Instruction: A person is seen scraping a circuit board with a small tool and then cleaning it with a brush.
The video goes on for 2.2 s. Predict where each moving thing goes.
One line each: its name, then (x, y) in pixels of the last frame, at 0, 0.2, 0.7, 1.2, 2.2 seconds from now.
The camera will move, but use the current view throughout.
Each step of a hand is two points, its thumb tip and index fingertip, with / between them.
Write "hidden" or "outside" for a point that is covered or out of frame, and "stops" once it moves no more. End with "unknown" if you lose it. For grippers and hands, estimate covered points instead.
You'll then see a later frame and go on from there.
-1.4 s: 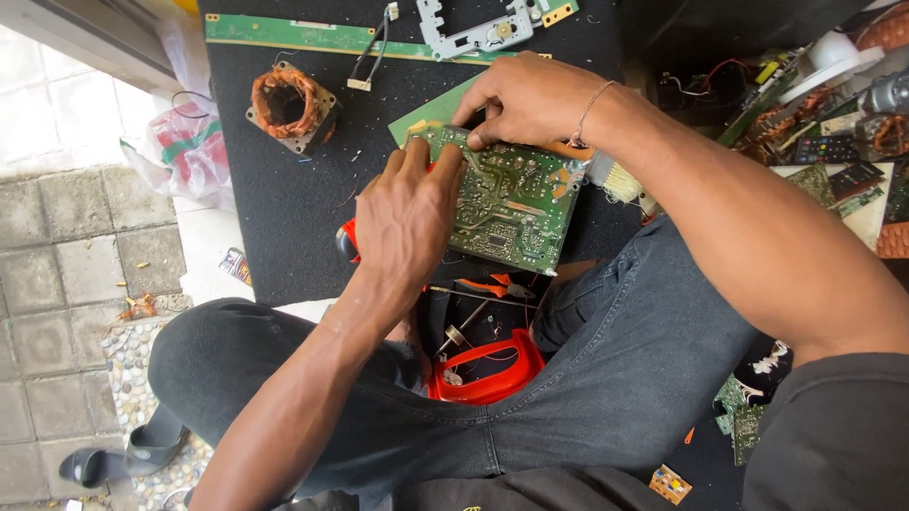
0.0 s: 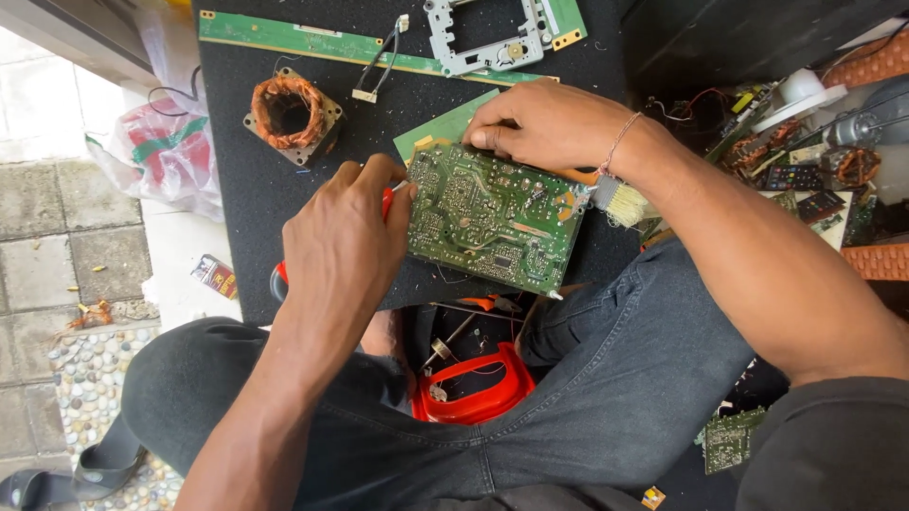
green rectangular circuit board with solder points: (491, 219) (495, 216) (486, 217) (475, 218) (485, 236)
small red-handled scraping tool: (338, 238) (348, 243) (338, 273) (330, 284) (336, 260)
orange-handled paintbrush: (592, 186) (592, 186) (592, 186) (592, 186) (532, 190)
left hand: (410, 189)/(395, 186) (419, 198)/(403, 193) (427, 240)/(400, 236) (424, 245)/(384, 239) (418, 234)/(368, 225)
right hand: (473, 136)/(464, 142) (473, 140)/(463, 144) (479, 182)/(462, 146) (546, 154)/(534, 119) (512, 224)/(518, 201)

